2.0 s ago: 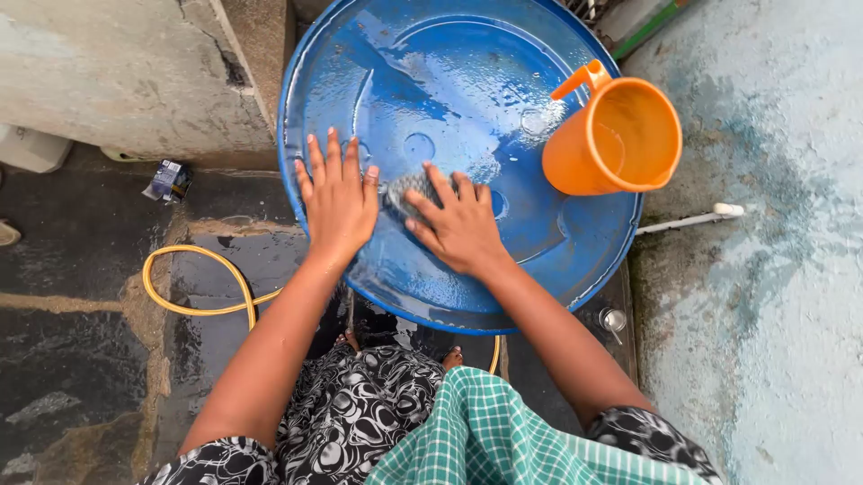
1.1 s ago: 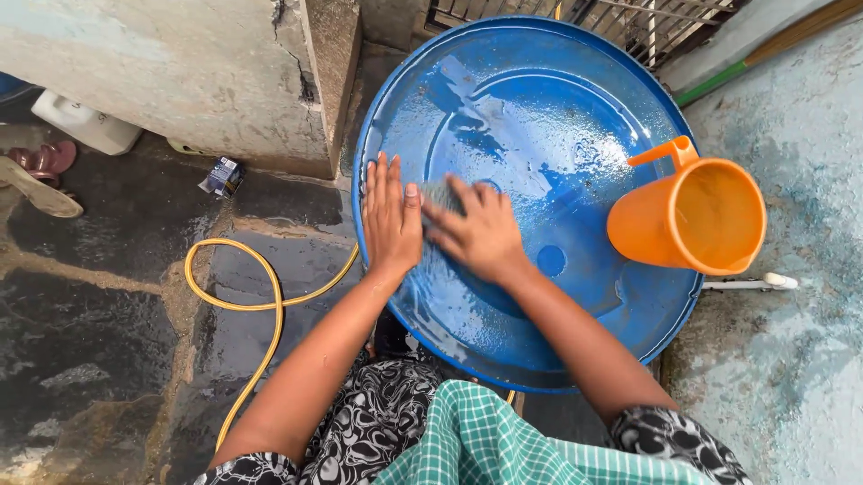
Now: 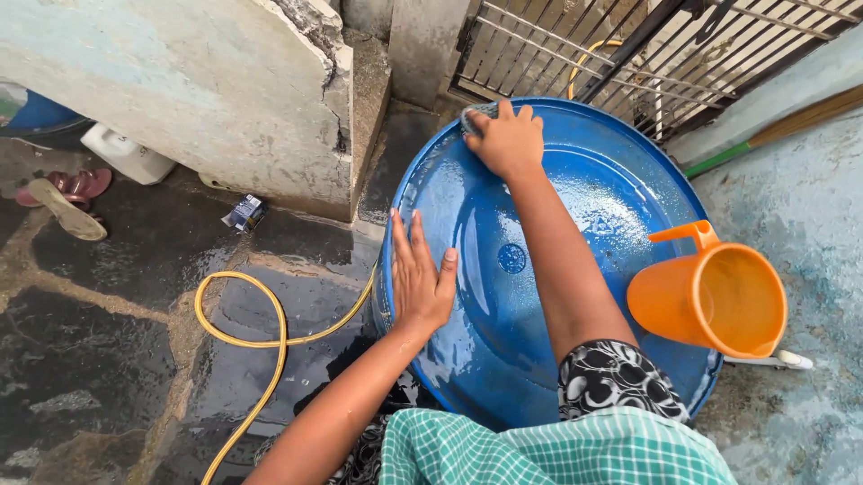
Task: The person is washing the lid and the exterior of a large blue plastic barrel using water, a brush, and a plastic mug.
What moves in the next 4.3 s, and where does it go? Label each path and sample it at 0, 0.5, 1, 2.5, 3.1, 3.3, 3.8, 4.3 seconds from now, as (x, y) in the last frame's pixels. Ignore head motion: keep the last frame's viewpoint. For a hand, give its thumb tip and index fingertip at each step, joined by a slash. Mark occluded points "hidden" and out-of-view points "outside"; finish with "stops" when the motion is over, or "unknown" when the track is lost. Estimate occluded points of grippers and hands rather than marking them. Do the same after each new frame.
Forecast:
grey scrub brush: (481, 120) (429, 190) (421, 221) (400, 286) (427, 270) (406, 264) (392, 252) (480, 396)
left hand: (449, 247)/(407, 210) (448, 247)/(408, 210) (436, 250)/(408, 212) (361, 233)/(375, 207) (372, 238)/(382, 215) (372, 243)/(379, 219) (346, 242)/(377, 220) (403, 281)/(377, 254)
right hand: (465, 139)/(469, 116) (419, 213)/(413, 181) (419, 250)/(414, 217) (387, 314)/(384, 276) (408, 293)/(411, 256) (398, 288)/(398, 251) (380, 279)/(376, 245) (480, 427)/(461, 396)

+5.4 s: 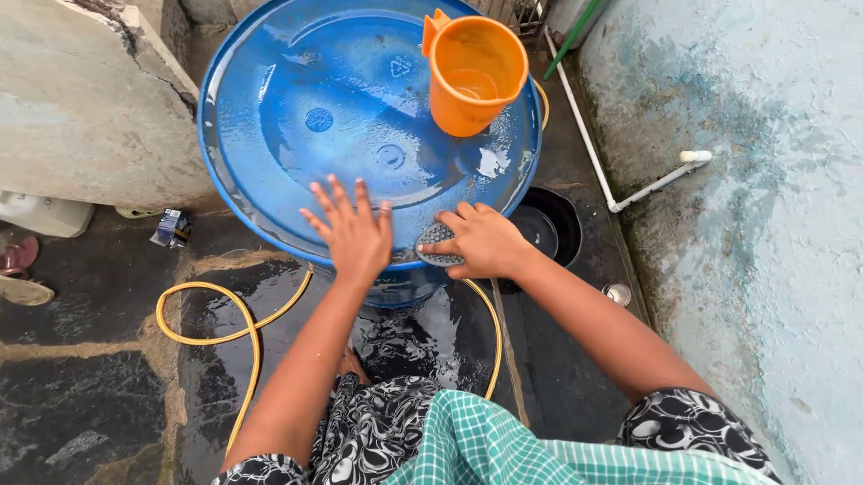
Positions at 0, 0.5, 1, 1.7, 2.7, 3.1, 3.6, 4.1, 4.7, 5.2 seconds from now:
grey scrub brush: (441, 244) (470, 229) (516, 189) (528, 120) (541, 131) (530, 89) (483, 89) (480, 75) (485, 93) (459, 95)
orange plastic mug: (475, 75) (475, 75) (475, 75) (475, 75) (487, 50) (475, 80) (441, 109) (435, 91) (441, 70) (441, 58)
left hand: (379, 198)/(347, 179) (425, 215)/(405, 182) (447, 211)/(436, 172) (470, 222)/(474, 184) (490, 118)/(479, 95) (453, 135)/(428, 119) (453, 144)/(414, 117) (467, 118)/(438, 86) (473, 104)/(442, 73) (474, 86)/(452, 58)
right hand: (454, 274)/(422, 253) (481, 261)/(452, 235) (495, 203)/(502, 174) (506, 124)/(526, 106) (522, 145)/(534, 119) (509, 103)/(521, 75) (467, 106)/(472, 76) (462, 87)/(473, 59) (480, 116)/(473, 75) (448, 95)/(455, 75)

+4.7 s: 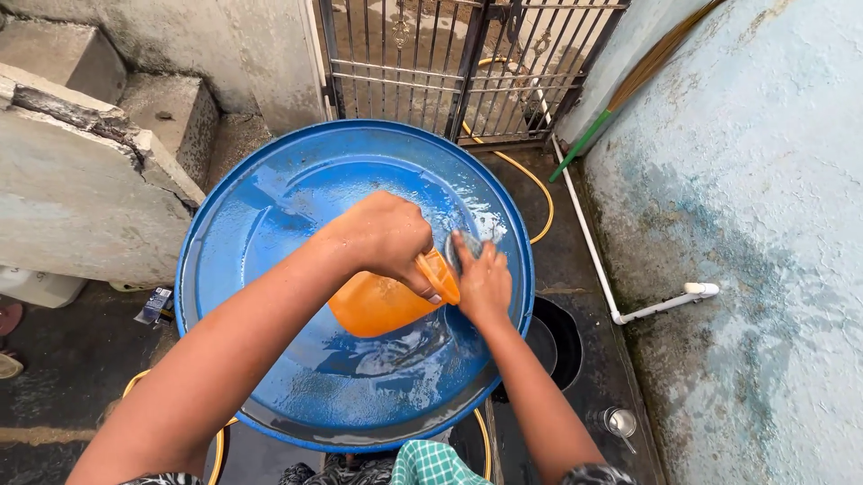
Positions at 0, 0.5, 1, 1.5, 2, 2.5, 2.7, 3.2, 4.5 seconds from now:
grey scrub brush: (464, 251) (440, 243) (423, 221) (410, 216) (418, 197) (426, 177) (429, 170) (397, 170) (367, 211)
orange plastic mug: (388, 290) (385, 283) (374, 273) (359, 262) (360, 254) (342, 232) (320, 209) (309, 142) (217, 359)
left hand: (430, 308)/(403, 262) (431, 293)/(414, 251) (419, 281)/(381, 238) (407, 263)/(384, 225) (412, 251)/(366, 211) (387, 239)/(363, 206) (376, 235)/(362, 198) (353, 172)/(351, 166) (262, 363)/(225, 315)
right hand: (456, 274)/(453, 231) (427, 243)/(437, 222) (412, 232)/(417, 219) (395, 232)/(389, 215) (387, 235)/(387, 218) (373, 189)/(384, 176) (410, 178)/(427, 152) (368, 191)/(377, 165) (345, 227)/(356, 191)

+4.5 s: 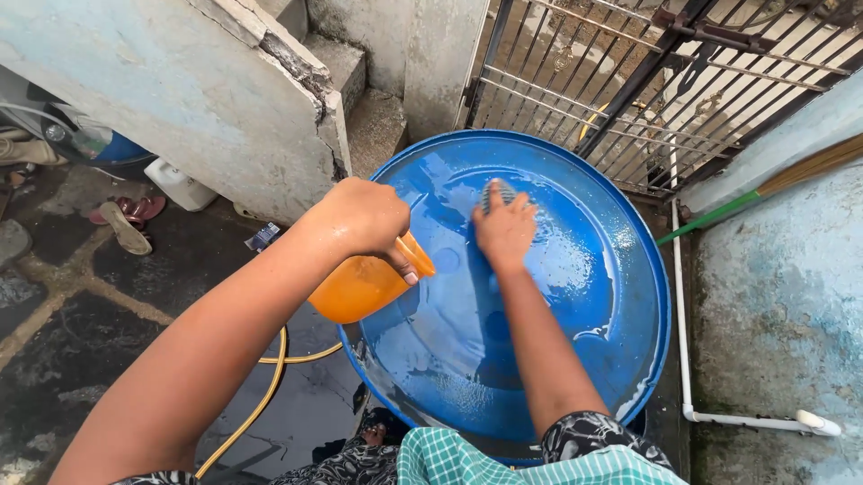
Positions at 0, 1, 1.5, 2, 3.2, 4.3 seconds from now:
grey scrub brush: (499, 201) (437, 330) (411, 263) (505, 357) (618, 267) (616, 258)
orange plastic mug: (369, 276) (346, 306) (349, 311) (400, 327) (525, 323) (555, 319)
left hand: (407, 292)/(382, 244) (380, 331)/(347, 274) (381, 335)/(357, 276) (430, 356)/(405, 294) (551, 360)/(528, 300) (602, 320)/(553, 281)
right hand: (475, 208)/(495, 180) (443, 361)/(413, 329) (401, 290)/(393, 266) (523, 392)/(481, 364) (600, 284)/(609, 252) (590, 267)/(609, 238)

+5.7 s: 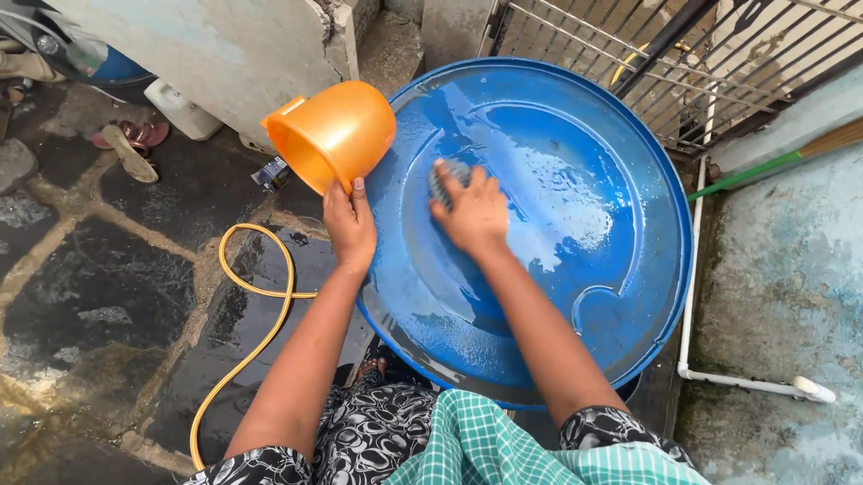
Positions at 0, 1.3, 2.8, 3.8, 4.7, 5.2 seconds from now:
grey scrub brush: (450, 182) (447, 63) (539, 83) (689, 261) (537, 426) (461, 404)
orange plastic mug: (334, 136) (319, 133) (311, 143) (296, 138) (306, 163) (334, 186)
left hand: (358, 181)/(352, 179) (331, 185)/(337, 184) (333, 192)/(328, 185) (317, 190)/(313, 186) (329, 217)/(329, 204) (348, 241)/(345, 222)
right hand: (431, 207)/(437, 165) (462, 90)/(432, 66) (499, 88)/(500, 62) (650, 264)/(676, 240) (497, 443)/(536, 402) (448, 445)/(428, 394)

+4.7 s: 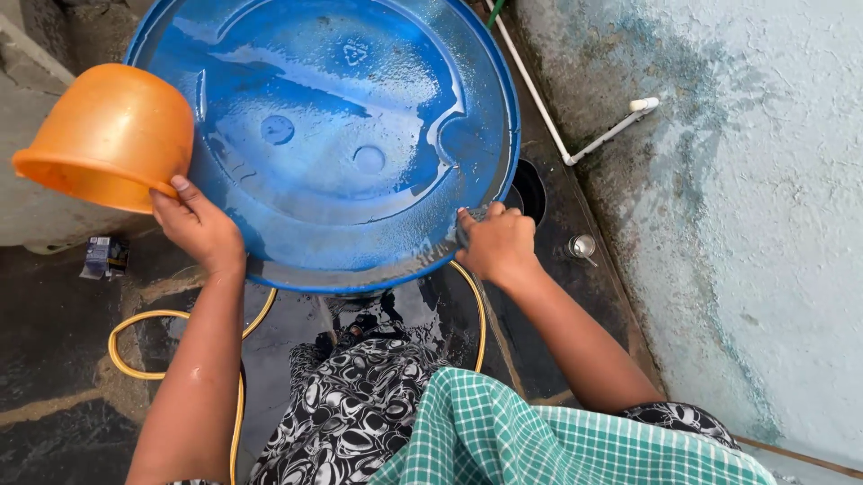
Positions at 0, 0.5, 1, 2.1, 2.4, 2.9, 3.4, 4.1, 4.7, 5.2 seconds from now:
grey scrub brush: (475, 226) (410, 251) (333, 266) (229, 263) (265, 282) (219, 228) (125, 91) (148, 46) (212, 32) (299, 113)
orange plastic mug: (108, 140) (157, 148) (165, 158) (121, 108) (99, 104) (30, 92) (25, 110) (28, 97) (53, 73) (82, 84)
left hand: (177, 179)/(170, 173) (214, 191)/(200, 180) (230, 197)/(214, 183) (152, 166)/(149, 151) (139, 155)/(135, 139) (79, 141)/(70, 129) (89, 141)/(78, 133) (94, 130)/(88, 124) (131, 130)/(111, 104) (153, 146)/(143, 116)
right hand: (456, 259)/(463, 212) (422, 287)/(380, 263) (357, 298)/(308, 281) (252, 296)/(193, 270) (284, 315)/(233, 287) (238, 254)/(185, 237) (154, 135)/(100, 108) (172, 83)/(122, 56) (207, 59)/(189, 14) (275, 142)/(269, 101)

